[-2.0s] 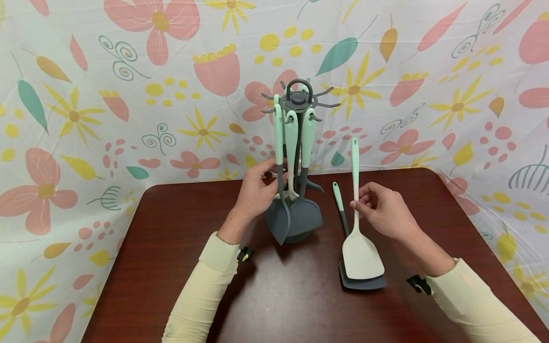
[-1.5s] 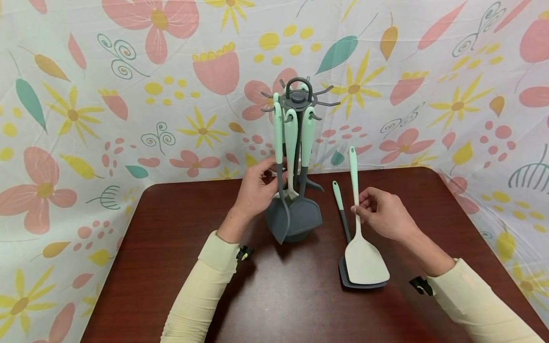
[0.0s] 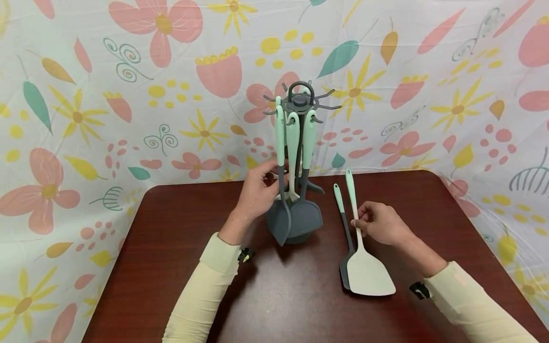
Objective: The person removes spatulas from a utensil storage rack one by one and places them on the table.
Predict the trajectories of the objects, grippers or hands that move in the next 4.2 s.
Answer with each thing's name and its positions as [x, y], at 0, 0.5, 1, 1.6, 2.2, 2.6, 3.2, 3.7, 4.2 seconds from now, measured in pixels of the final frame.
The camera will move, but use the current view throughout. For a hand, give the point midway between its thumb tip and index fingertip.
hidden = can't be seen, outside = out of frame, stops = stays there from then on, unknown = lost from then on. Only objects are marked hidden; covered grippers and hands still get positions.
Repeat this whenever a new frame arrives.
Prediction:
right hand: [365, 221] [364, 223] [363, 225] [362, 227] [362, 228] [362, 228] [361, 228] [364, 215] [363, 202]

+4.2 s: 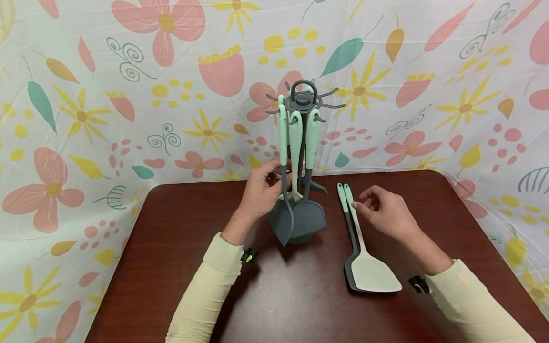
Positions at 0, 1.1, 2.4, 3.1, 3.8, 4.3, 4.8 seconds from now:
right hand: [367, 202] [348, 194] [326, 170] [319, 163] stops

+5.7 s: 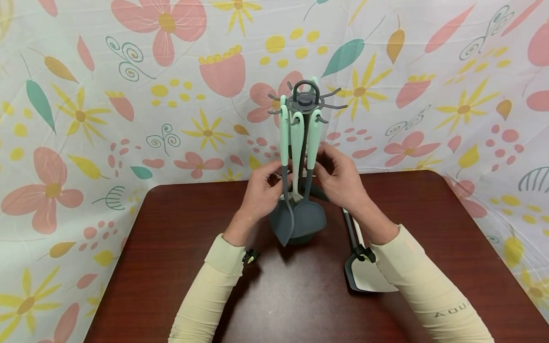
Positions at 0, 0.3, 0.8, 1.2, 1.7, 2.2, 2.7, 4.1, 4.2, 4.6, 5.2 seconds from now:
gray spatula with mint handle: [315, 187] [315, 185] [316, 185] [316, 183] [321, 181] [329, 181] [340, 186] [354, 191] [355, 192] [358, 196] [360, 202]
right hand: [318, 162] [318, 157] [319, 158] [324, 158] [330, 161] [340, 164] [351, 169] [364, 177] [366, 177] [368, 179] [371, 182]

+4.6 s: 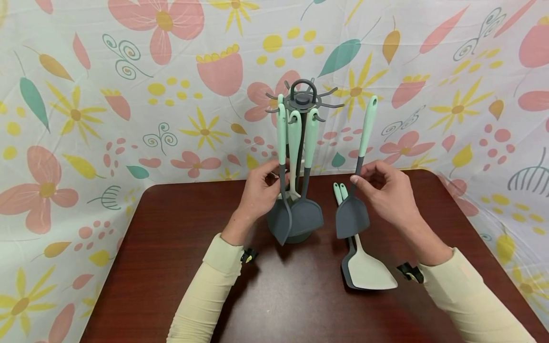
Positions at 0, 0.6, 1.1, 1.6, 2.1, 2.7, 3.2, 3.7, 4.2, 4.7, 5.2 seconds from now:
gray spatula with mint handle: [354, 194] [357, 201] [358, 205] [362, 212] [365, 221] [369, 230] [369, 233] [370, 237] [368, 240] [367, 245] [368, 248]
right hand: [364, 178] [367, 181] [368, 185] [370, 189] [373, 197] [375, 206] [375, 210] [375, 213] [373, 218] [371, 223] [371, 228]

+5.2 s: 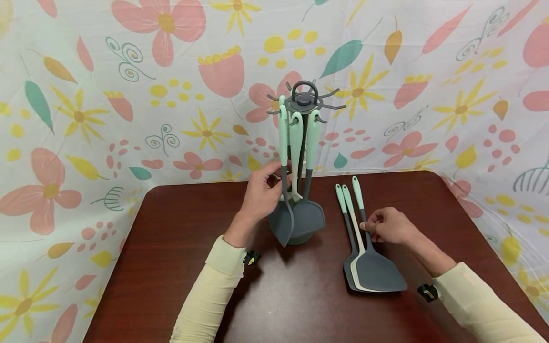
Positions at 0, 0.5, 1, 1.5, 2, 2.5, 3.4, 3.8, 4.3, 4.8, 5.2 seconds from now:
right hand: [373, 229] [372, 231] [371, 232] [370, 233] [370, 233] [370, 233] [377, 223] [377, 217] [375, 206] [373, 200] [367, 198]

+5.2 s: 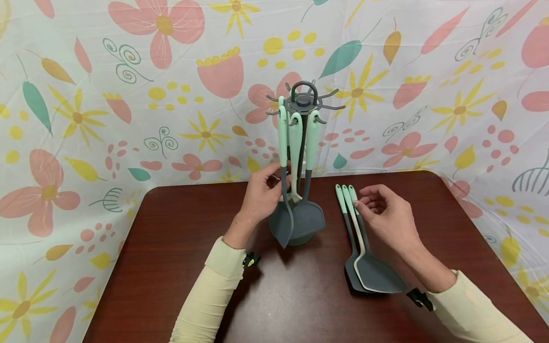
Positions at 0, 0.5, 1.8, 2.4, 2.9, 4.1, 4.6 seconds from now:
right hand: [366, 199] [358, 196] [331, 187] [321, 184] [316, 184] stops

